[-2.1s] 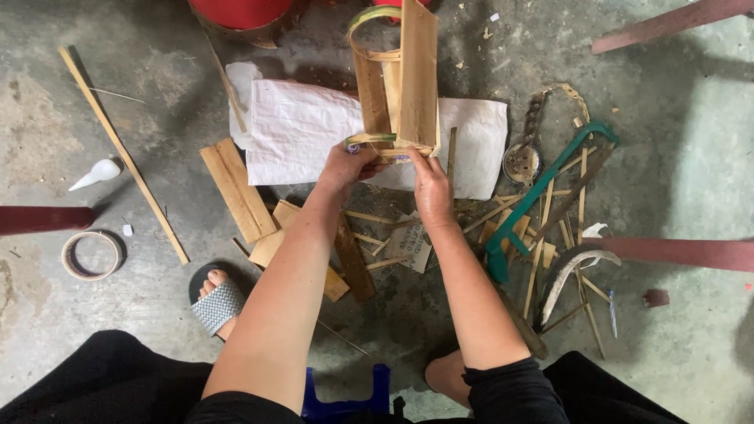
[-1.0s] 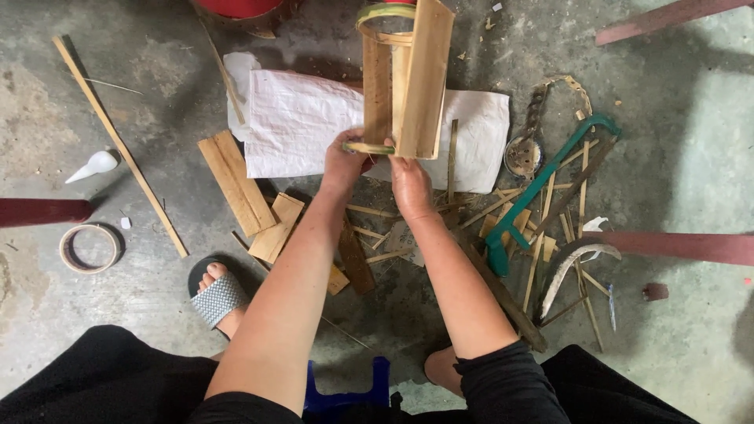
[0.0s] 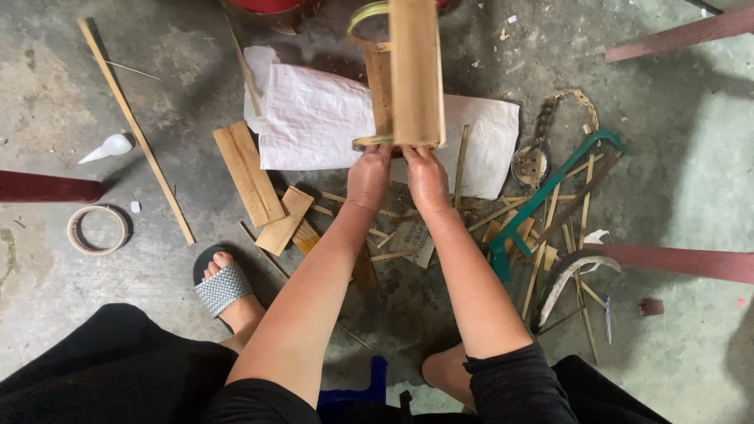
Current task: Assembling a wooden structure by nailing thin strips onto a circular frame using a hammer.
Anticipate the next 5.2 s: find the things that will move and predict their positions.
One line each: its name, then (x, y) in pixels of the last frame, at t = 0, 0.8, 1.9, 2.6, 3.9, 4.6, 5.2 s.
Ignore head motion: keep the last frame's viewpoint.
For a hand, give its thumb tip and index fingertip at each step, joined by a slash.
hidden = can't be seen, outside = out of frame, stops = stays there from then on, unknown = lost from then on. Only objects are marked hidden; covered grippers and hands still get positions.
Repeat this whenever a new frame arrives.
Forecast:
wooden slat structure with bamboo rings: (404, 73) (405, 83) (401, 76) (406, 80) (401, 82) (399, 85) (394, 86)
right hand: (412, 160)/(402, 143) (412, 163)/(404, 150) (399, 145)/(396, 142) (405, 140)/(403, 143) (394, 142)/(396, 144) (395, 145)/(395, 146) (429, 200)/(434, 190)

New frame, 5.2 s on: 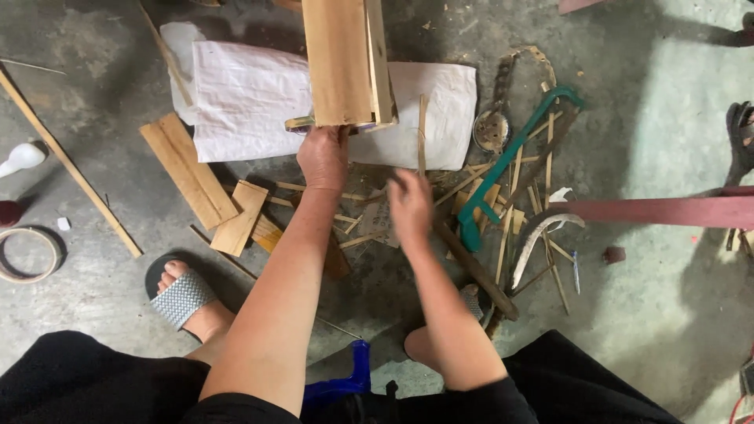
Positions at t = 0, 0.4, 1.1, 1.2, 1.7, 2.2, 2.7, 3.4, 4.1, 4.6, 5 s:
wooden slat structure with bamboo rings: (342, 61) (340, 45) (346, 43) (347, 42) (345, 44) (354, 44) (349, 38) (355, 42) (395, 45) (372, 44) (356, 41)
claw hammer with wooden handle: (469, 261) (438, 226) (383, 202) (374, 201) (366, 189) (369, 190) (387, 177) (394, 180) (396, 178) (394, 175) (389, 165)
left hand: (346, 129)/(338, 139) (344, 124)/(335, 139) (349, 127)/(338, 140) (345, 131)/(338, 141) (336, 128)/(334, 136) (337, 132)/(338, 139) (348, 127)/(342, 126) (339, 134)/(337, 140) (352, 121)/(356, 77) (338, 123)/(336, 101) (340, 127)/(334, 111)
right hand: (393, 182)/(398, 171) (424, 227)/(438, 216) (381, 193)/(388, 168) (375, 188)/(382, 162) (366, 174)/(371, 150) (365, 173)/(371, 149) (371, 162)/(385, 149) (378, 158)/(389, 146) (379, 155)/(390, 147) (376, 156)/(385, 145) (374, 146)/(385, 136)

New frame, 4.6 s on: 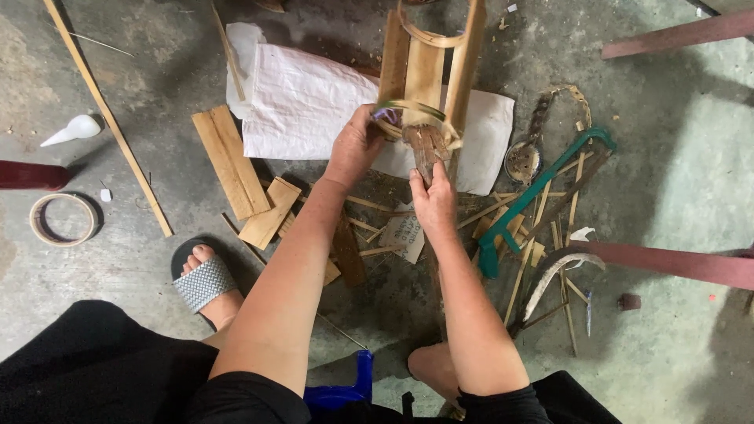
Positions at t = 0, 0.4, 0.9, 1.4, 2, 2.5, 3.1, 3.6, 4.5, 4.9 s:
wooden slat structure with bamboo rings: (428, 68) (413, 63) (410, 64) (409, 57) (417, 58) (420, 62) (419, 64) (424, 64) stops
claw hammer with wooden handle: (432, 194) (430, 185) (433, 219) (430, 219) (422, 235) (422, 235) (422, 235) (433, 216) (457, 234) (429, 211)
right hand: (413, 173)/(422, 164) (414, 164)/(424, 156) (422, 197)/(436, 188) (447, 181)/(454, 181) (435, 128)/(436, 119) (433, 133)/(434, 130) (428, 133)/(434, 125) (421, 214)/(449, 205) (433, 225)/(445, 218) (412, 202)/(436, 189)

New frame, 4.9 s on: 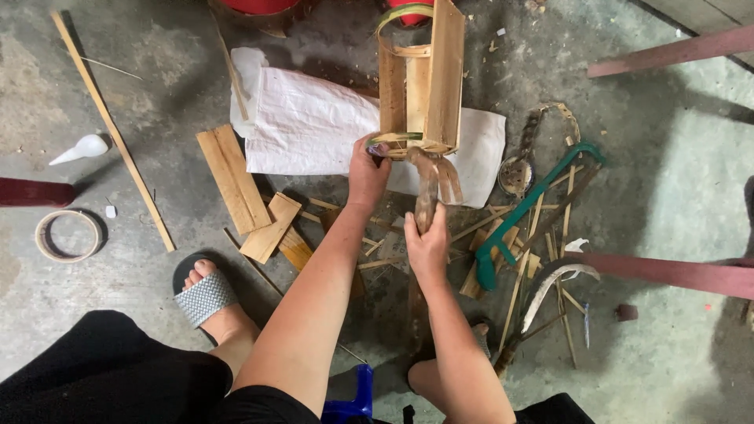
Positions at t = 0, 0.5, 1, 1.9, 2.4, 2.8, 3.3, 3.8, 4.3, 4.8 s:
claw hammer with wooden handle: (425, 221) (423, 216) (423, 214) (422, 203) (423, 204) (420, 205) (417, 208) (418, 215) (418, 227) (420, 224)
left hand: (388, 159)/(381, 136) (388, 159)/(385, 147) (388, 158)/(384, 148) (391, 156)/(385, 147) (393, 156)/(388, 147) (389, 150)/(380, 146) (388, 148)/(378, 146) (386, 144)/(377, 147) stops
right hand: (409, 213)/(432, 200) (406, 209)/(428, 196) (405, 206)/(425, 192) (406, 195)/(422, 180) (405, 198)/(422, 183) (405, 199)/(422, 183) (404, 203)/(421, 188) (402, 205)/(422, 192) (399, 215)/(418, 205) (399, 206)/(422, 195)

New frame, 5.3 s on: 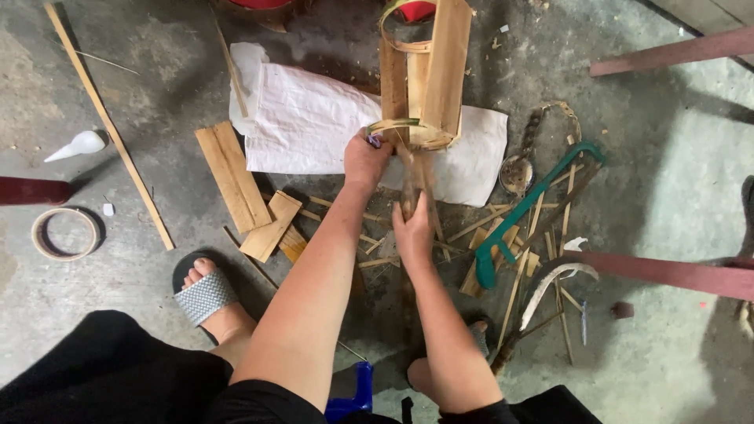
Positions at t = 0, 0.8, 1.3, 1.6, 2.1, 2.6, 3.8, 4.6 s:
wooden slat structure with bamboo rings: (423, 73) (413, 78) (428, 94) (536, 94) (568, 230) (601, 381) (519, 418) (631, 280)
claw hammer with wooden handle: (410, 214) (438, 241) (419, 249) (413, 289) stops
left hand: (386, 144)/(381, 148) (396, 135)/(385, 132) (393, 152)/(392, 147) (444, 194)/(448, 172) (484, 304)/(482, 253) (370, 386)/(410, 291) outside/(408, 401) (361, 299)/(356, 221)
right hand: (397, 204)/(418, 189) (429, 230)/(455, 228) (413, 249)/(433, 234) (476, 226)/(497, 199) (558, 302)/(601, 252) outside (586, 411)/(678, 420) (574, 337)/(623, 312)

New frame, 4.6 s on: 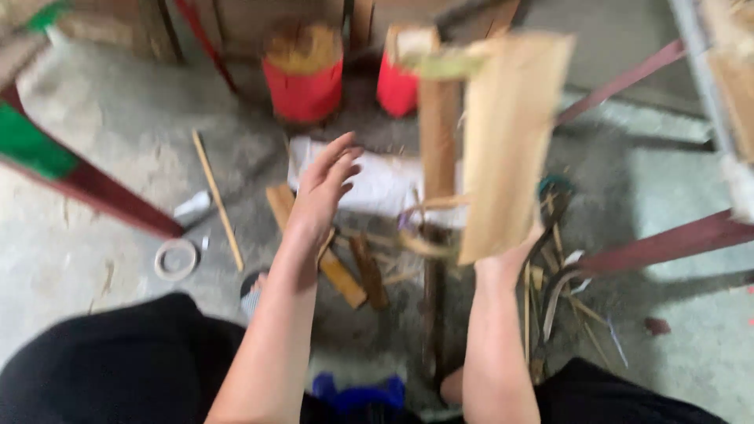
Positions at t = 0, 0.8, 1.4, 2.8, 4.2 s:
wooden slat structure with bamboo rings: (489, 147) (476, 143) (441, 142) (457, 134) (439, 136)
wide grooved wooden slat: (282, 206) (286, 217) (275, 206) (370, 144) (387, 142)
left hand: (349, 157)/(348, 137) (287, 236)/(280, 234) (282, 233)/(276, 224) (352, 157)/(382, 156) (378, 188)/(390, 155)
right hand: (480, 194)/(498, 171) (465, 196)/(475, 176) (445, 188)/(456, 168) (475, 181)/(488, 161) (473, 185)/(488, 163)

